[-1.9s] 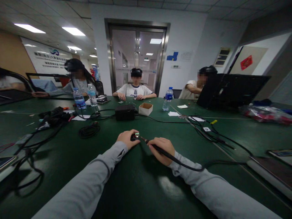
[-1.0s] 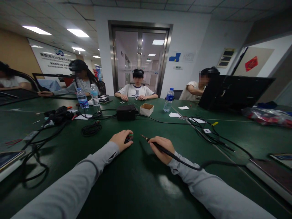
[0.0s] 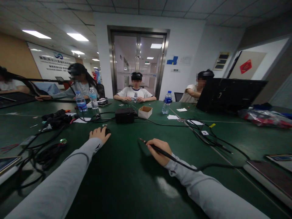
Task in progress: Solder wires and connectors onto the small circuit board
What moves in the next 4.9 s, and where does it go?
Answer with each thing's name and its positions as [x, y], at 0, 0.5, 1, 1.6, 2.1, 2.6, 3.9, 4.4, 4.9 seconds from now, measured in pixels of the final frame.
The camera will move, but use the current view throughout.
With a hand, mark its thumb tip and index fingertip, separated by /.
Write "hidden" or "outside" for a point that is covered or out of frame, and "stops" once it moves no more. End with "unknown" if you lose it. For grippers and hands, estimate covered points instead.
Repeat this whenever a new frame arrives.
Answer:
coiled black cable with small circuit board: [106, 131] [130, 138] [131, 138] stops
left hand: [109, 134]/[105, 129] [133, 141]/[129, 134] [133, 140]/[132, 137] [134, 142]/[135, 139] stops

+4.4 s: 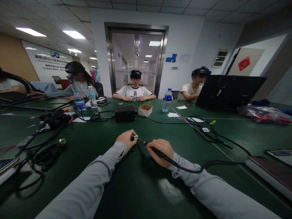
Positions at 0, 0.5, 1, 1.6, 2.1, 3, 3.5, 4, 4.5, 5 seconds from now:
black corded soldering iron: [155, 150] [154, 150] [154, 151] [155, 151] [155, 151] [159, 145] [158, 146] stops
black cable bundle with red wires and small circuit board: [51, 153] [51, 153] [51, 153] [51, 153] [51, 153] [51, 153] [83, 146] [111, 141] [135, 137] [136, 136]
coiled black cable with small circuit board: [134, 138] [134, 138] [134, 138] [134, 138] [133, 138] [129, 143] [108, 140] [79, 136] stops
left hand: [135, 140]/[135, 138] [135, 140]/[136, 138] [135, 140]/[136, 138] [135, 140]/[136, 138] [135, 140]/[136, 138] [134, 156]/[134, 142] unknown
right hand: [149, 148]/[147, 149] [149, 149]/[147, 150] [149, 149]/[146, 150] [150, 149]/[147, 150] [149, 149]/[147, 150] [152, 142]/[149, 144] [152, 143]/[149, 145] stops

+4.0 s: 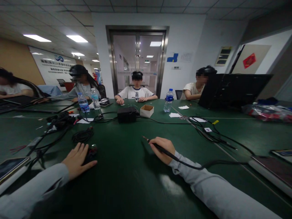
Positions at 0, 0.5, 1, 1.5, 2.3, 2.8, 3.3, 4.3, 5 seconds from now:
black cable bundle with red wires and small circuit board: [114, 141] [136, 137] stops

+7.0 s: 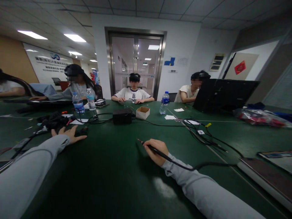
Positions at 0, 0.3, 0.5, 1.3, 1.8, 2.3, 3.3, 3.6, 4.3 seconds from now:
coiled black cable with small circuit board: hidden [98, 131] [117, 132] [132, 138] [129, 137] stops

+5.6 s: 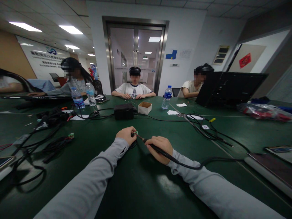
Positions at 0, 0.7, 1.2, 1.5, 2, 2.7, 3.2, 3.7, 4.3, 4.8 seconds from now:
black cable bundle with red wires and small circuit board: [58, 144] [58, 144] [58, 144] [58, 144] [58, 144] [58, 144] [82, 144] [98, 144] [138, 135] [136, 134]
coiled black cable with small circuit board: [134, 134] [134, 135] [134, 135] [134, 134] [133, 134] [117, 134] [79, 127] stops
left hand: [134, 136]/[135, 134] [134, 136]/[135, 134] [134, 136]/[135, 134] [134, 136]/[135, 134] [135, 136]/[134, 132] [121, 148]/[123, 139] unknown
right hand: [148, 145]/[146, 146] [149, 144]/[146, 146] [148, 145]/[147, 145] [149, 144]/[147, 145] [151, 140]/[149, 142] [152, 140]/[149, 141] [151, 140]/[149, 142] stops

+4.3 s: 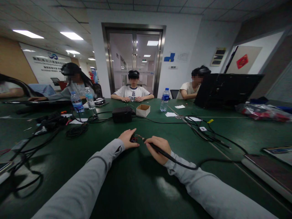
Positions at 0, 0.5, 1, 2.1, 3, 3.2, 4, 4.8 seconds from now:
left hand: [138, 146]/[136, 130] [137, 142]/[136, 134] [137, 142]/[135, 135] stops

